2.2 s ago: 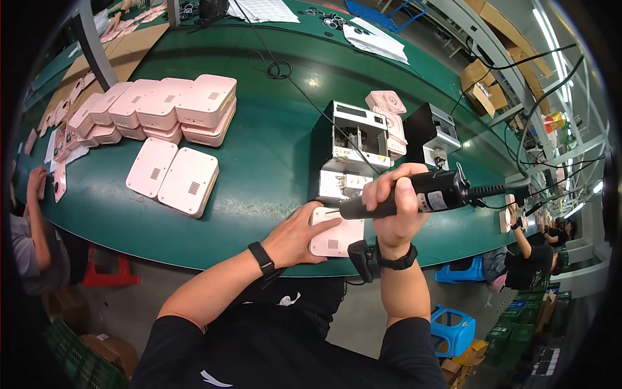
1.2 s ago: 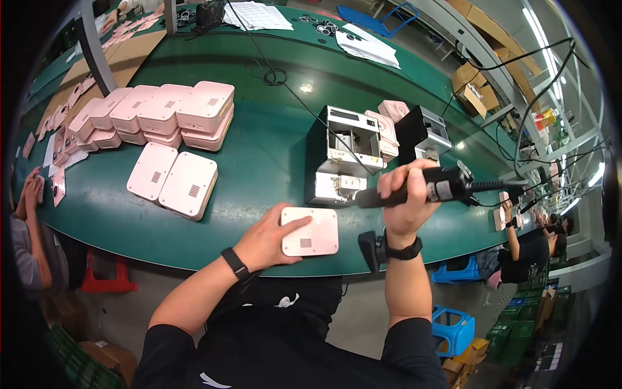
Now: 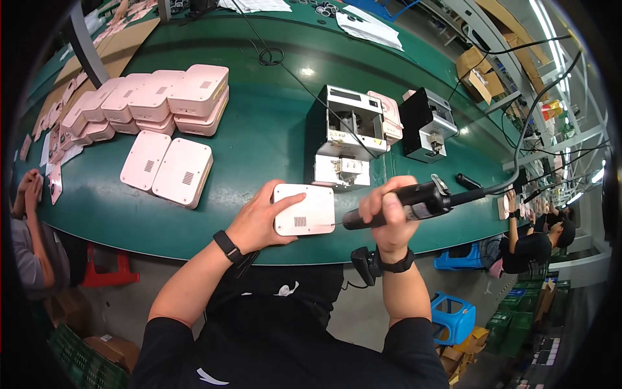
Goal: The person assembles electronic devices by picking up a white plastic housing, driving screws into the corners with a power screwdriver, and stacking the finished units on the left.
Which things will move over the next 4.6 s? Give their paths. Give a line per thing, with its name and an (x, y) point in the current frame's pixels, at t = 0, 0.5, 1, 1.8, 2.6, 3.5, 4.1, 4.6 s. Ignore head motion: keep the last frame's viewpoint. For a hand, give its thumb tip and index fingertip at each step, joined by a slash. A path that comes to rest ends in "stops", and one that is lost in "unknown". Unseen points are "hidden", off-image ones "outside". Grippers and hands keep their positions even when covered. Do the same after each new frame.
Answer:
black power screwdriver: (400, 207) (413, 181) (379, 229) (427, 167) (366, 230) (427, 232) (407, 226) (420, 187)
pinkish-white plastic housing: (304, 209) (301, 209) (299, 209) (320, 217) (313, 212) (257, 231) (291, 65) (291, 65)
pinkish-white plastic housing: (183, 171) (183, 171) (183, 171) (183, 171) (183, 171) (183, 171) (184, 167) (280, 226)
left hand: (291, 236)/(304, 195) (292, 237)/(304, 198) (292, 237)/(305, 197) (306, 242)/(321, 202) (310, 239)/(324, 202) (244, 216)/(264, 220) (209, 189)/(193, 150) (267, 255)/(291, 229)
right hand: (386, 197)/(387, 190) (411, 160)/(406, 160) (369, 227)/(370, 208) (429, 145)/(424, 143) (348, 234)/(352, 210) (444, 220)/(433, 213) (405, 216)/(410, 206) (412, 168)/(415, 163)

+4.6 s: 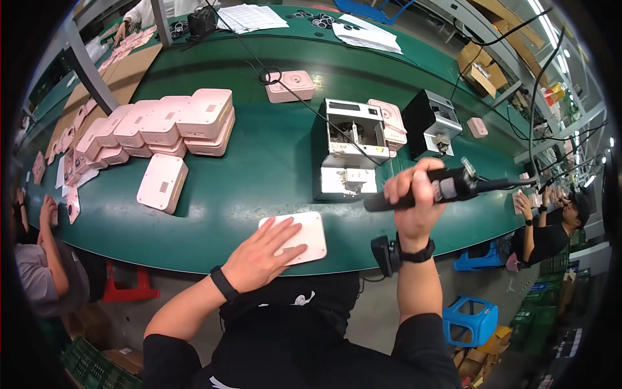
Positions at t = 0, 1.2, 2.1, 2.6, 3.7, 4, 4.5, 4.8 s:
black power screwdriver: (423, 191) (406, 191) (400, 176) (400, 176) (384, 182) (394, 180) (420, 175) (423, 211)
pinkish-white plastic housing: (293, 238) (321, 232) (329, 228) (334, 226) (344, 226) (343, 228) (325, 220) (324, 220)
left hand: (282, 267)/(303, 240) (310, 260)/(320, 224) unknown
right hand: (413, 173)/(416, 167) (393, 177)/(394, 176) (389, 161)/(389, 159) (386, 161)/(387, 157) (364, 172)/(369, 168) (383, 165)/(385, 162) (415, 158)/(413, 156) (415, 198)/(413, 192)

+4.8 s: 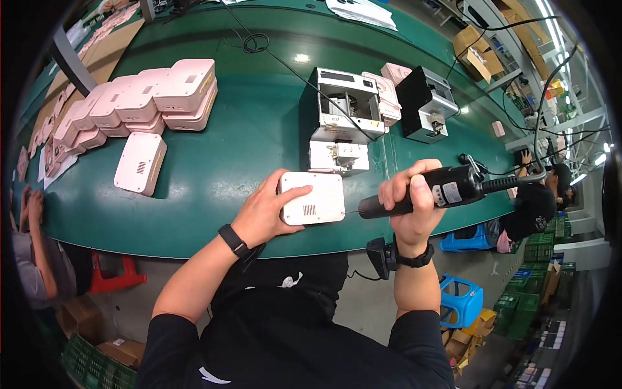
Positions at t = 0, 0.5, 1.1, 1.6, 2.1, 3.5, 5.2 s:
black power screwdriver: (423, 193) (409, 201) (414, 160) (392, 210) (406, 193) (348, 220) (438, 179)
pinkish-white plastic housing: (312, 197) (314, 197) (307, 198) (306, 198) (307, 199) (298, 200) (410, 61)
pinkish-white plastic housing: (140, 163) (140, 163) (140, 163) (140, 163) (140, 163) (140, 163) (270, 207)
left hand: (299, 226)/(312, 188) (299, 224)/(312, 188) (301, 225)/(313, 189) (301, 225)/(313, 189) (301, 226)/(313, 189) (303, 225)/(313, 188) (245, 234)/(262, 213)
right hand: (414, 178)/(412, 172) (399, 186)/(399, 183) (407, 142)/(405, 136) (372, 204)/(376, 191) (400, 179)/(398, 169) (314, 220)/(327, 200) (422, 162)/(426, 160)

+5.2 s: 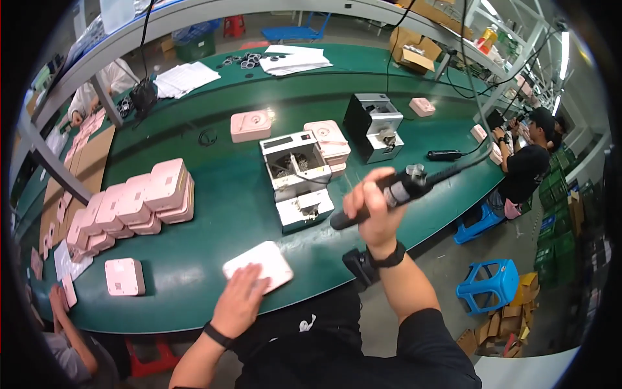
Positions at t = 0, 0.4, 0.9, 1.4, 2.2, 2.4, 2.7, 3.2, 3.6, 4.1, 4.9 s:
black power screwdriver: (383, 196) (351, 183) (348, 193) (345, 195) (341, 186) (341, 186) (354, 184) (344, 188) (330, 193) (330, 205) (357, 188)
pinkish-white plastic housing: (259, 269) (295, 260) (297, 260) (298, 259) (306, 251) (307, 252) (309, 253) (314, 250) (312, 250) (313, 252) (288, 257)
left hand: (252, 297)/(258, 277) (294, 288)/(293, 254) unknown
right hand: (362, 190)/(366, 186) (330, 173)/(332, 174) (327, 187)/(331, 190) (326, 186)/(329, 186) (321, 181)/(324, 186) (320, 183)/(323, 186) (331, 174)/(333, 174) (320, 181)/(323, 180) (305, 193)/(310, 190) (304, 205)/(309, 197) (346, 174)/(347, 170)

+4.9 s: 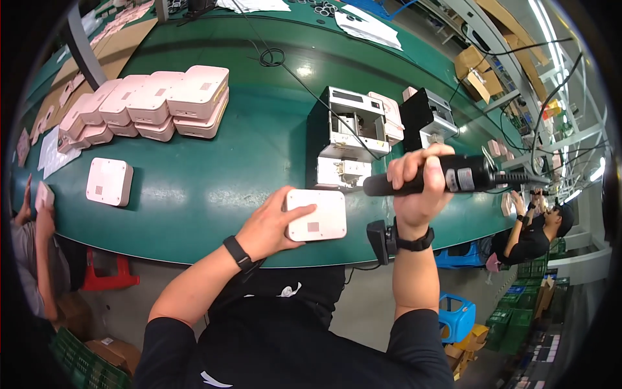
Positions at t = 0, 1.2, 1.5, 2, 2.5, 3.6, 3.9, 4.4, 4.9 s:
black power screwdriver: (428, 177) (408, 216) (428, 178) (405, 217) (386, 234) (391, 232) (379, 240) (444, 244) (434, 229)
pinkish-white plastic housing: (316, 215) (315, 211) (314, 210) (312, 210) (313, 211) (333, 214) (332, 215) (276, 247) (287, 96)
right hand: (426, 159)/(424, 155) (396, 206)/(396, 198) (426, 155)/(422, 153) (402, 207)/(397, 195) (369, 230)/(373, 215) (382, 231)/(381, 212) (353, 240)/(362, 220) (477, 240)/(463, 221) (440, 218)/(433, 210)

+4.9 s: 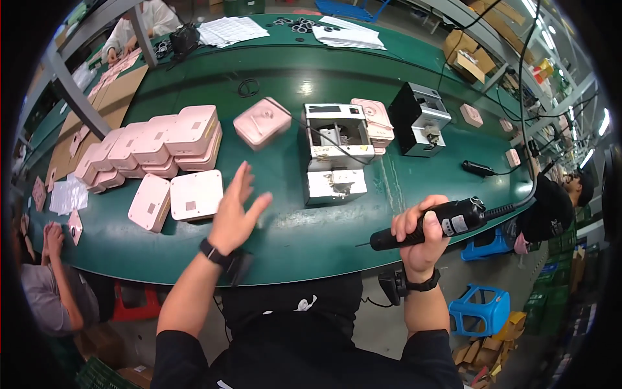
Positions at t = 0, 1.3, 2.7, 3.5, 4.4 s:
black power screwdriver: (430, 225) (391, 182) (401, 156) (388, 172) (371, 175)
pinkish-white plastic housing: (262, 123) (292, 94) stops
pinkish-white plastic housing: (196, 195) (312, 236) (333, 227) stops
left hand: (270, 197)/(248, 166) (302, 263)/(313, 227) (324, 253)/(336, 217) (325, 254)/(338, 218) (333, 253)/(345, 216)
right hand: (434, 212)/(426, 204) (376, 170)/(377, 164) (386, 139)/(387, 137) (373, 162)/(376, 158) (350, 165)/(354, 158)

